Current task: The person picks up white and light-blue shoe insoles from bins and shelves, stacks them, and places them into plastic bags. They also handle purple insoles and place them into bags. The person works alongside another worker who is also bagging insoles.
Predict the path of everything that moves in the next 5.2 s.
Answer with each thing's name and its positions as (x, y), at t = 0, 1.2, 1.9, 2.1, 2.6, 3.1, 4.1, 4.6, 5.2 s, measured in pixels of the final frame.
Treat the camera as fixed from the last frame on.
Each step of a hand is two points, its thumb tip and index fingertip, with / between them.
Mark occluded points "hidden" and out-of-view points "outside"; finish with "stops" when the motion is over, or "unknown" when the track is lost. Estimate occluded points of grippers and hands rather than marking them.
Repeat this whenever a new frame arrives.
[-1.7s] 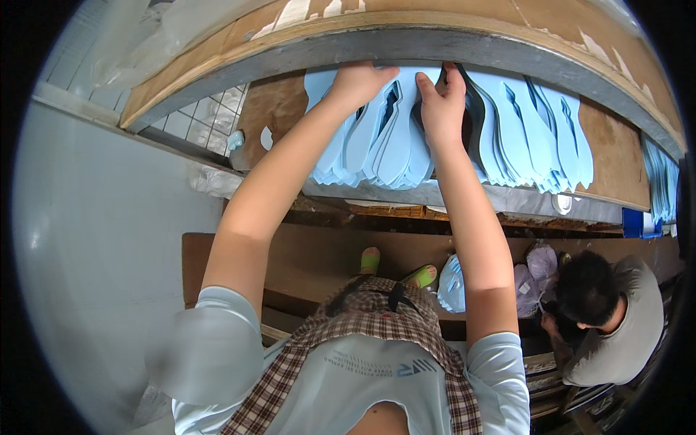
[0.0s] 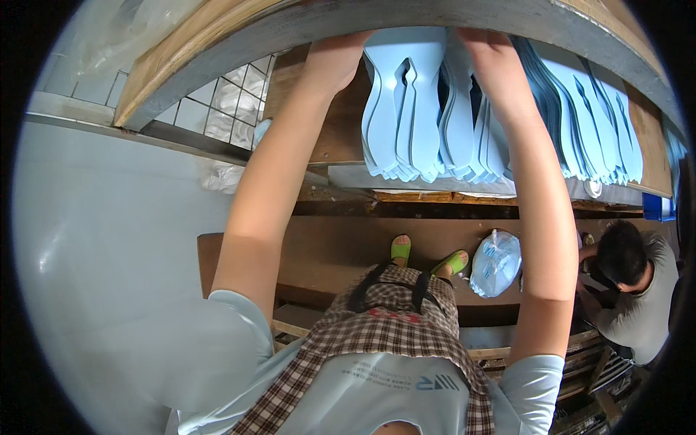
light-blue forked insole: hidden hidden hidden hidden hidden hidden (523, 303) (529, 288) (527, 292)
stack of light-blue insoles: (424, 107) (471, 119) stops
left hand: (382, 20)/(370, 5) (324, 21)/(315, 8) (409, 281)/(418, 272) (411, 285)/(418, 275) (412, 287)/(416, 276) (430, 280)/(437, 269) (536, 295)/(534, 295) (538, 285)/(531, 293) (529, 287)/(534, 300)
right hand: (460, 32)/(461, 23) (427, 290)/(428, 282) (477, 275)/(475, 274) (501, 288)/(509, 285) (487, 284)/(487, 287) (496, 276)/(502, 271) (531, 310)/(526, 311) (522, 299)/(525, 299) (520, 301)/(530, 298)

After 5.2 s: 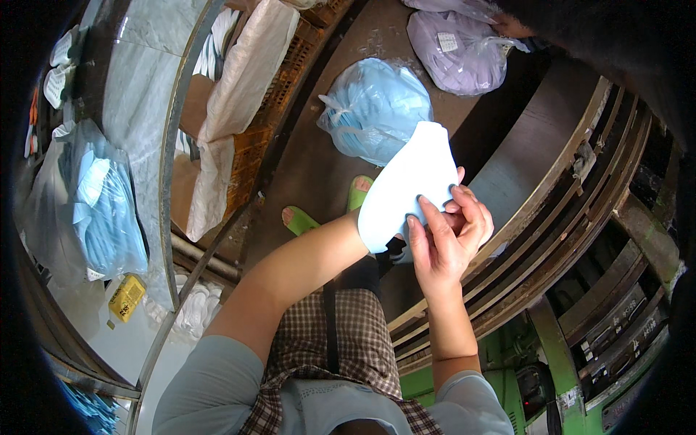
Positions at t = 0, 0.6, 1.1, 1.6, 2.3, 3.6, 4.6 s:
light-blue forked insole: (411, 185) (375, 215) (256, 276) (239, 276) (246, 308) (277, 348) (136, 252)
open clear bag of light-blue insoles: (100, 207) (100, 207) (100, 207) (116, 211) (146, 180) (136, 197) (99, 269)
left hand: (414, 157)/(450, 172) (389, 186)/(407, 219) (137, 253)/(110, 251) (153, 263)/(153, 244) (125, 231)/(117, 237) (119, 249)/(117, 240) (73, 230)/(70, 201)
right hand: (412, 223)/(423, 203) (391, 239)/(408, 196) (280, 305)/(287, 290) (259, 300)/(262, 285) (273, 327)/(268, 312) (286, 365)/(285, 337) (141, 258)/(144, 242)

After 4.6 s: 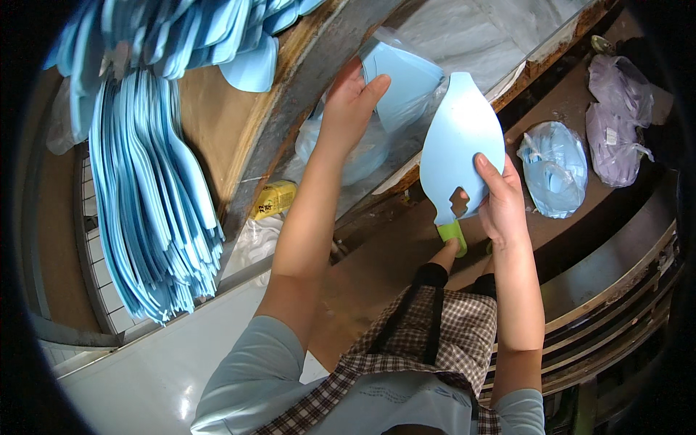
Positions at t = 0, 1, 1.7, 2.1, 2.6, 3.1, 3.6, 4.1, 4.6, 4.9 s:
light-blue forked insole: (461, 147) (472, 116) (473, 118) (470, 121) (472, 168) (499, 232) (529, 238) (506, 233) (519, 188) (532, 191)
light-blue insole: (400, 82) (431, 72) (432, 72) (429, 73) hidden hidden hidden hidden hidden hidden
left hand: (384, 76)/(383, 56) (423, 50)/(435, 44) (426, 52)/(434, 45) (420, 53)/(430, 50) (332, 117)/(323, 113) (318, 146)/(309, 143) (477, 265)/(476, 223) (500, 249)/(496, 222) (518, 193)/(511, 174) (539, 184)/(537, 178)
right hand: (481, 153)/(471, 145) (486, 123)/(480, 119) (487, 123)/(480, 120) (485, 127)/(479, 122) (487, 171)/(484, 165) (512, 241)/(509, 233) (541, 258)/(541, 239) (546, 244)/(540, 235) (557, 190)/(570, 176) (548, 236)/(543, 234)

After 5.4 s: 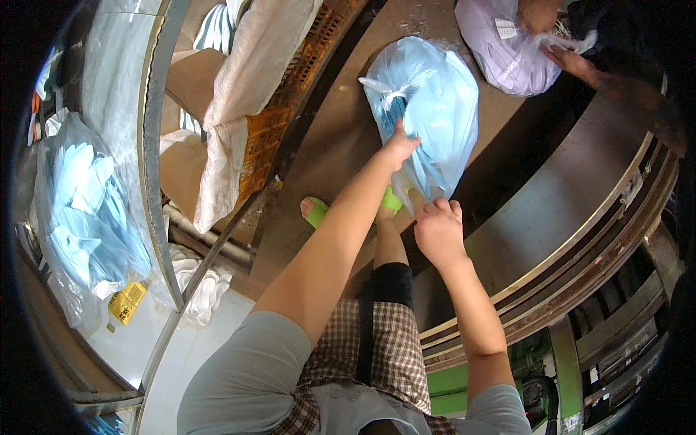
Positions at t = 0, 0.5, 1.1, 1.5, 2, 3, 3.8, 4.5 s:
knotted clear bag of light-blue insoles: (424, 114) (429, 144) (392, 281) hidden (91, 114) (52, 127) stops
left hand: (420, 138)/(401, 119) (408, 131)/(369, 87) (369, 187)/(368, 197) unknown
right hand: (421, 222)/(422, 220) (460, 281)/(465, 291) (443, 426)/(437, 426) unknown

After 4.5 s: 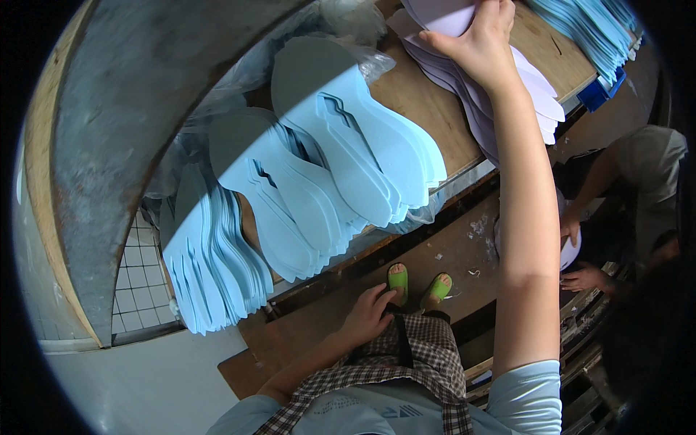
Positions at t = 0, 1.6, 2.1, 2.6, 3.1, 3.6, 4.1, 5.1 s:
stack of purple insoles: (478, 71) (494, 85) (485, 80) (485, 80) (485, 80) (485, 80) (479, 91) (500, 81)
stack of purple insoles: hidden (578, 38) (578, 38) (569, 50) (558, 31) (565, 36) (556, 51) (556, 51)
left hand: (390, 317)/(393, 293) (392, 326)/(398, 302) (405, 326)/(414, 302) (403, 322)/(407, 298) (395, 322)/(403, 300) (389, 320)/(396, 297) (387, 326)/(395, 302) (352, 328)/(357, 306)
right hand: (432, 31)/outside (405, 52)/(446, 22) (451, 7)/outside (487, 17)/outside (509, 25)/outside (503, 24)/outside (466, 8)/outside (412, 32)/(430, 16)

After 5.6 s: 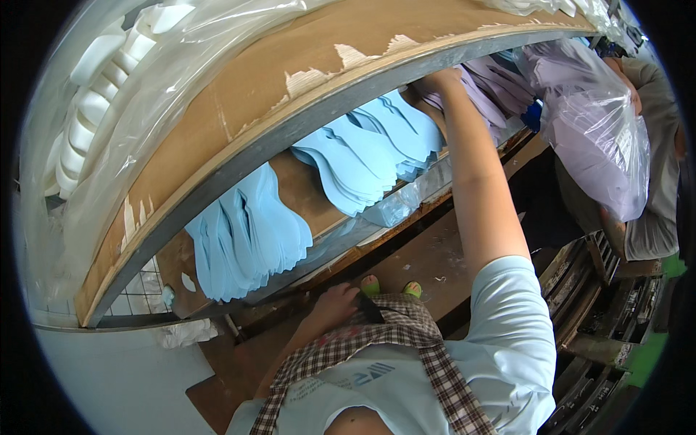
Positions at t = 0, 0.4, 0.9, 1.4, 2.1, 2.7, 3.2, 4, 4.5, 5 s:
left hand: (355, 310)/(356, 290) (353, 308)/(359, 290) (342, 291)/(338, 276) (314, 240)/(310, 227) (307, 255)/(306, 246) (296, 228)/(301, 223) stops
right hand: (415, 63)/(423, 47) (470, 173)/(467, 167) (426, 344)/(428, 341) (406, 370)/(406, 368) (317, 245)/(320, 230) (317, 256)/(313, 241) (312, 257)/(309, 241) (310, 255)/(308, 240) (314, 258)/(311, 249) (312, 331)/(310, 328)

